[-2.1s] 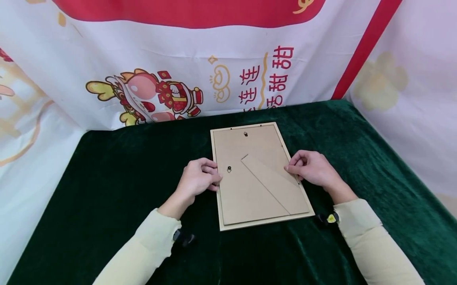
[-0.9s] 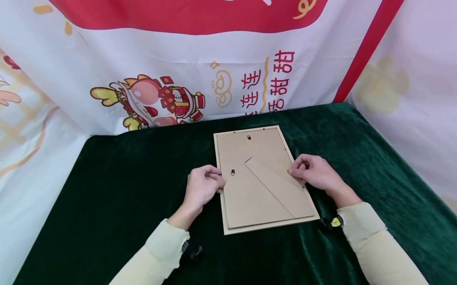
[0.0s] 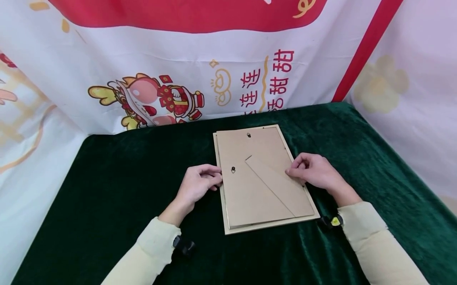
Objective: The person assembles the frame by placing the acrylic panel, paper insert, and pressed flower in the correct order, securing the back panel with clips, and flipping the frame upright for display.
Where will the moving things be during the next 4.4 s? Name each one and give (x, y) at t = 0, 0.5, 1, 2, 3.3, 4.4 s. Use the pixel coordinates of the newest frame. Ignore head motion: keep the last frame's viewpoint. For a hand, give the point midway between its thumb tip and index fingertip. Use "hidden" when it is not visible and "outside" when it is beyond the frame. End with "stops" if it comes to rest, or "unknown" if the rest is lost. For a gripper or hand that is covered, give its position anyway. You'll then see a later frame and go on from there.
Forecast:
left hand: (219, 174) (221, 172) (218, 172) (218, 172) (219, 173) (225, 181)

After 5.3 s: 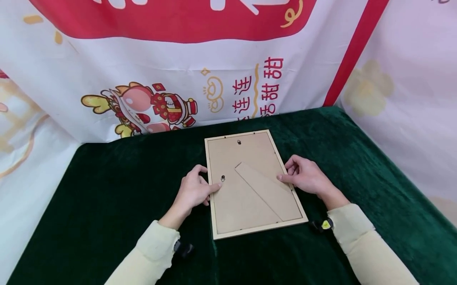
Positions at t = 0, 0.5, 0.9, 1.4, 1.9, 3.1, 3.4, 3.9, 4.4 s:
right hand: (279, 172) (277, 172) (278, 171) (281, 176) (282, 177) (279, 179) (278, 178) (279, 178) (270, 184)

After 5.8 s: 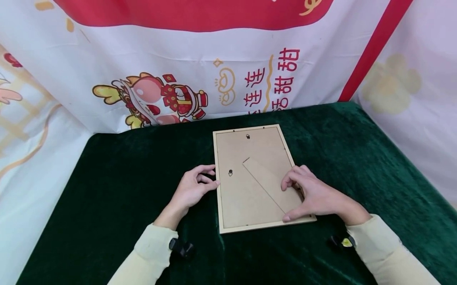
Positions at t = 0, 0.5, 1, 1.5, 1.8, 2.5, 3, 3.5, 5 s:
right hand: (279, 203) (278, 203) (276, 203) (258, 209) (267, 183) (272, 130) (282, 143) stops

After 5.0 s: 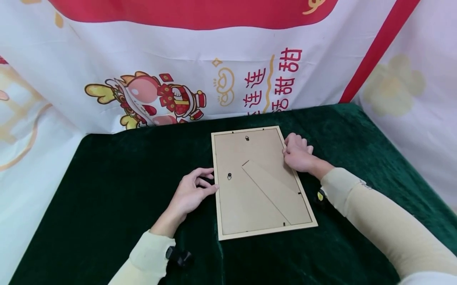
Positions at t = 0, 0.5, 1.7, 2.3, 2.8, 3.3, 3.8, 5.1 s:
left hand: (213, 177) (212, 177) (212, 178) (212, 179) (211, 174) (224, 201) (230, 203) (234, 228)
right hand: (281, 146) (271, 126) (275, 127) (292, 137) (285, 158) (286, 163) (289, 167) (291, 168)

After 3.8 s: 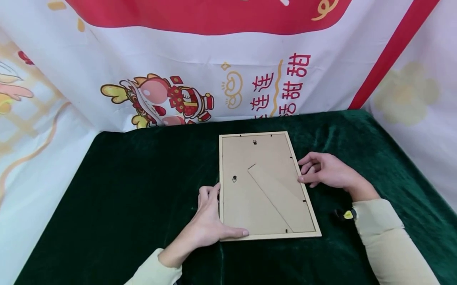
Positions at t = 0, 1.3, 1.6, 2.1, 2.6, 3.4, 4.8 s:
left hand: (233, 204) (236, 229) (234, 227) (235, 225) (236, 225) (235, 227) (216, 197)

